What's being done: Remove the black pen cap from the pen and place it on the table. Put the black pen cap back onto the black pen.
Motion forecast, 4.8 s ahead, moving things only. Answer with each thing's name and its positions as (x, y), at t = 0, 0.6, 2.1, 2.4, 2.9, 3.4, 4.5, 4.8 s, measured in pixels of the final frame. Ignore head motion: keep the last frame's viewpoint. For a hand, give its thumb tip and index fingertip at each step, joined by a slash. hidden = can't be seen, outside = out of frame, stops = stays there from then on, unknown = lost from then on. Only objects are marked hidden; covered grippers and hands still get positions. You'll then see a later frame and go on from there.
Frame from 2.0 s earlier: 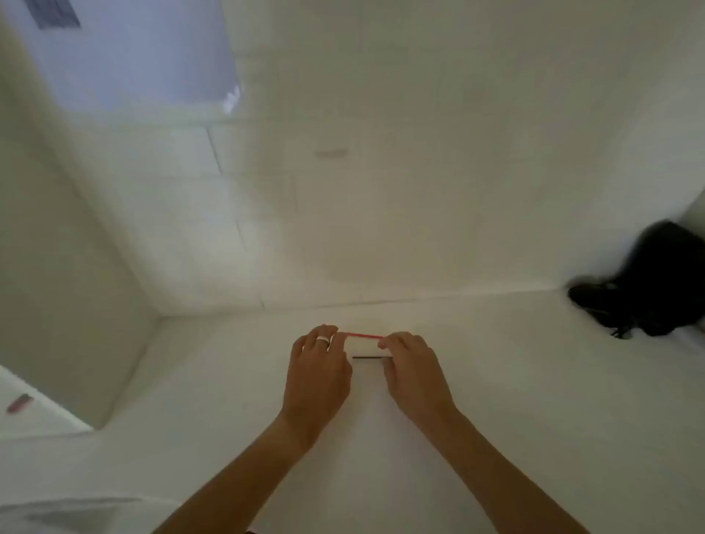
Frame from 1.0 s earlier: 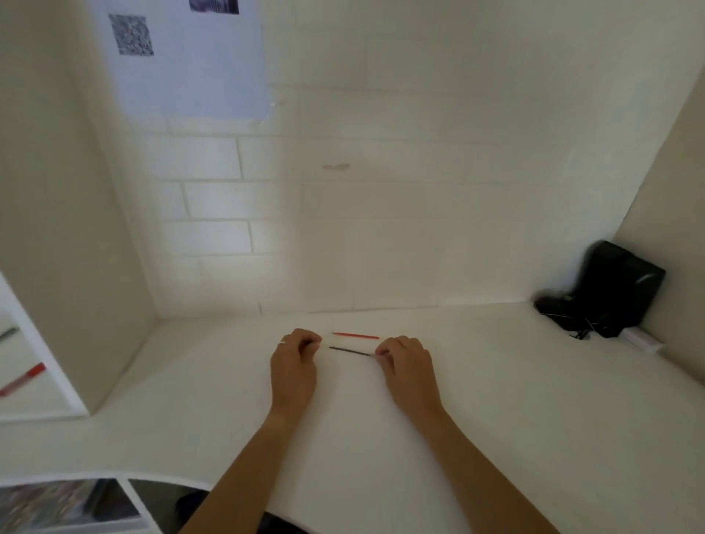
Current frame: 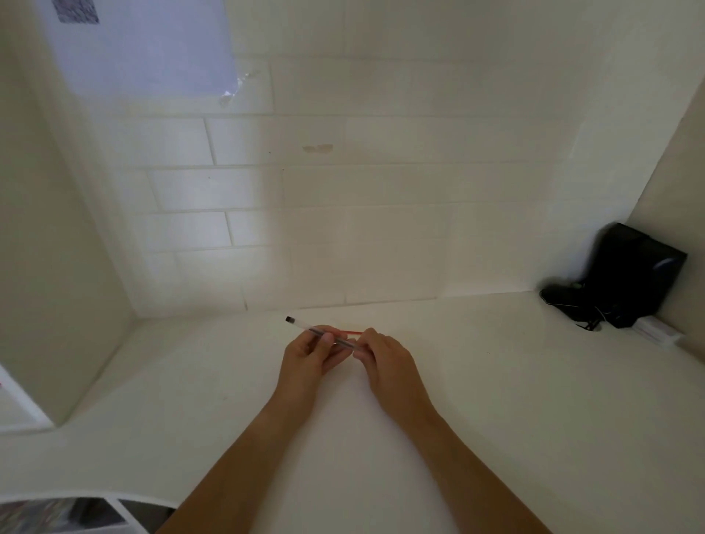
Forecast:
clear pen barrel: (323, 335) (309, 333) (339, 342) (341, 345) stops
black pen end cap: (290, 319) (277, 321) (370, 341) (372, 345) stops
black ink refill: (333, 339) (318, 338) (342, 342) (344, 345) (342, 346) (343, 350) (350, 345) (350, 346)
clear pen cap: (359, 349) hidden hidden (380, 317) stops
left hand: (329, 336)/(341, 338) (314, 329)/(327, 335) (324, 354)/(341, 330) (326, 356)/(343, 334) (326, 351)/(340, 345) (324, 356)/(345, 348) (326, 360)/(345, 352) (325, 361)/(344, 352)
right hand: (357, 347)/(361, 348) (364, 349)/(365, 351) (382, 339)/(378, 332) (383, 343)/(376, 350) (378, 342)/(376, 362) (378, 345)/(376, 361) (384, 341)/(378, 354) (381, 341)/(376, 354)

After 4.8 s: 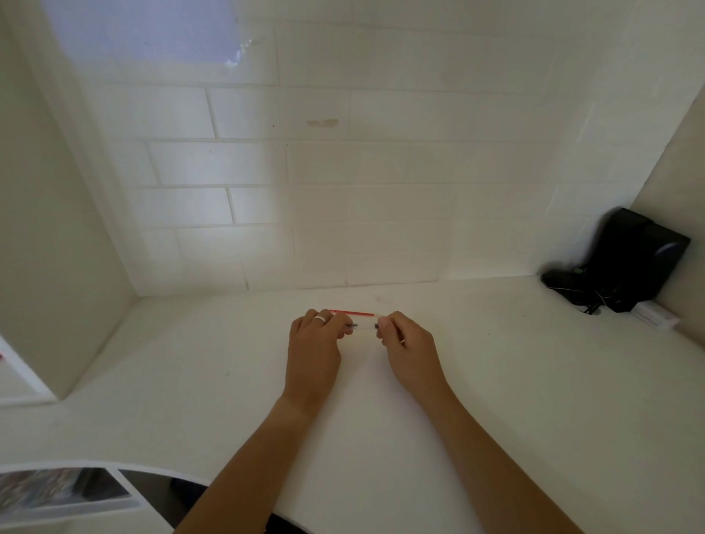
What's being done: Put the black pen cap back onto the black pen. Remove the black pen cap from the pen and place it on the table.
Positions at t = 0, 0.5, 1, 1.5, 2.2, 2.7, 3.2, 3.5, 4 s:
black pen end cap: (377, 326) (378, 326) (376, 325) (373, 324) (411, 313) (396, 309) stops
right hand: (384, 320)/(379, 333) (384, 320)/(382, 321) (387, 325)/(383, 327) (380, 321)/(383, 314) (414, 319)/(411, 315) (401, 313)/(397, 310) (400, 313)/(398, 303) (381, 324)/(377, 322) (378, 326)/(375, 327)

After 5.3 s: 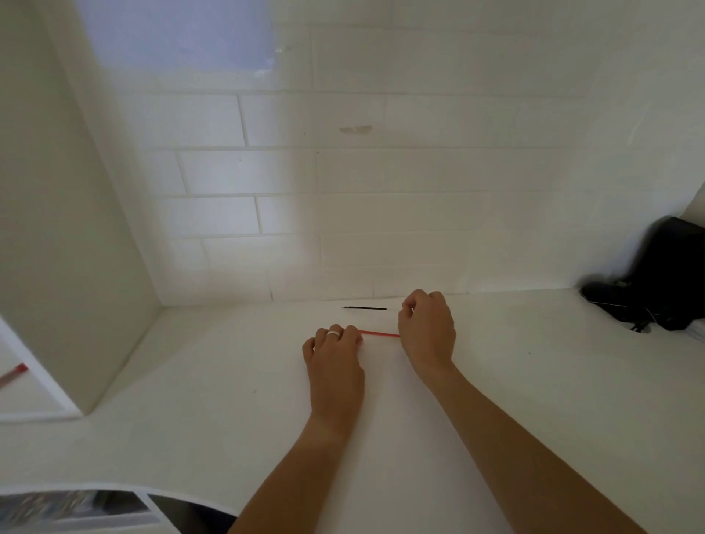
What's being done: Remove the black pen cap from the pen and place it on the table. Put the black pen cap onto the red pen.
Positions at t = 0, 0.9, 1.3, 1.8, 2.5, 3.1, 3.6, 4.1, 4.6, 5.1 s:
clear pen barrel: (363, 342) hidden hidden (355, 341) (355, 342) (373, 343) stops
red ink refill: (378, 334) (393, 338) (400, 342) (403, 345) (410, 338) (391, 346) (382, 343) (386, 345) (381, 344) (379, 343)
left hand: (336, 358)/(356, 343) (318, 370)/(329, 347) (323, 371)/(338, 346) (330, 368)/(347, 344) (327, 372)/(347, 344) (349, 357)/(369, 345) (354, 351)/(372, 344) (355, 359)/(379, 345) (353, 352)/(372, 346) (355, 348)/(372, 344)
right hand: (412, 308)/(407, 309) (434, 356)/(419, 342) (435, 357)/(423, 345) (441, 367)/(418, 351) (449, 365)/(421, 341) (413, 353)/(395, 330) (410, 345)/(404, 333) (420, 341)/(413, 341) (431, 330)/(423, 320) (415, 335)/(413, 335)

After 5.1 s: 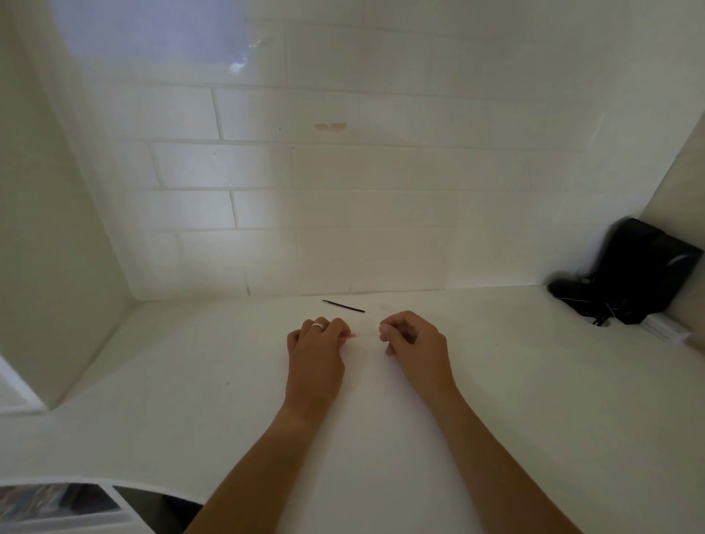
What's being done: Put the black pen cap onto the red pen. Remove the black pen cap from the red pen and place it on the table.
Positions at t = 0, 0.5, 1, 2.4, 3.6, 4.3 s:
clear pen barrel: (350, 335) (349, 335) (348, 334) (352, 337) (353, 331) (334, 322)
black pen end cap: (389, 325) (376, 331) (374, 332) (379, 336) (380, 327) (307, 294)
left hand: (329, 341)/(346, 337) (329, 344)/(347, 337) (329, 347)/(349, 336) (339, 343)/(353, 338) (339, 344)/(351, 334) (334, 323)/(323, 282)
right hand: (388, 328)/(385, 328) (380, 335)/(378, 329) (376, 335)/(380, 335) (387, 324)/(385, 351) (392, 322)/(392, 344) (402, 307)/(389, 300)

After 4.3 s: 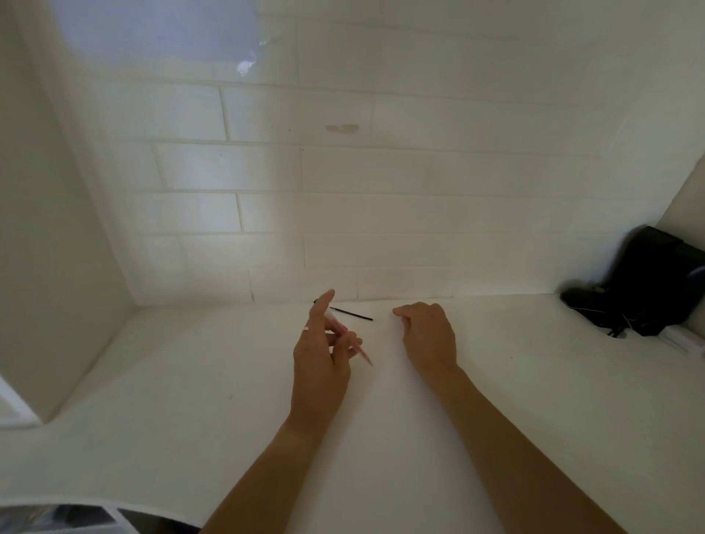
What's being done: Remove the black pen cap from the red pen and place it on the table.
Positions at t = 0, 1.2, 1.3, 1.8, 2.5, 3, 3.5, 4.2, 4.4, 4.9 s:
clear pen barrel: (343, 333) (344, 335) (349, 337) (357, 341) (359, 348) (359, 342) (364, 337) (367, 349) stops
black pen end cap: (315, 302) (305, 320) hidden hidden hidden hidden hidden hidden hidden hidden
red ink refill: (352, 342) (360, 341) (364, 341) (370, 343) (372, 349) (372, 345) (372, 338) (374, 351) stops
clear pen cap: hidden (389, 351) (390, 351) hidden hidden (400, 352) (411, 344) (410, 353) stops
left hand: (343, 332)/(332, 290) (339, 328)/(319, 314) (342, 329)/(325, 316) (344, 340)/(346, 338) (349, 348)/(349, 346) (348, 343)/(350, 337) (327, 331)/(333, 326) (321, 351)/(335, 342) (320, 353)/(334, 343) (314, 357)/(334, 347)
right hand: (411, 315)/(397, 308) (383, 350)/(378, 346) (384, 350)/(380, 347) (394, 345)/(389, 345) (395, 353)/(390, 354) (394, 351)/(387, 344) (408, 342)/(400, 337) (414, 357)/(405, 351) stops

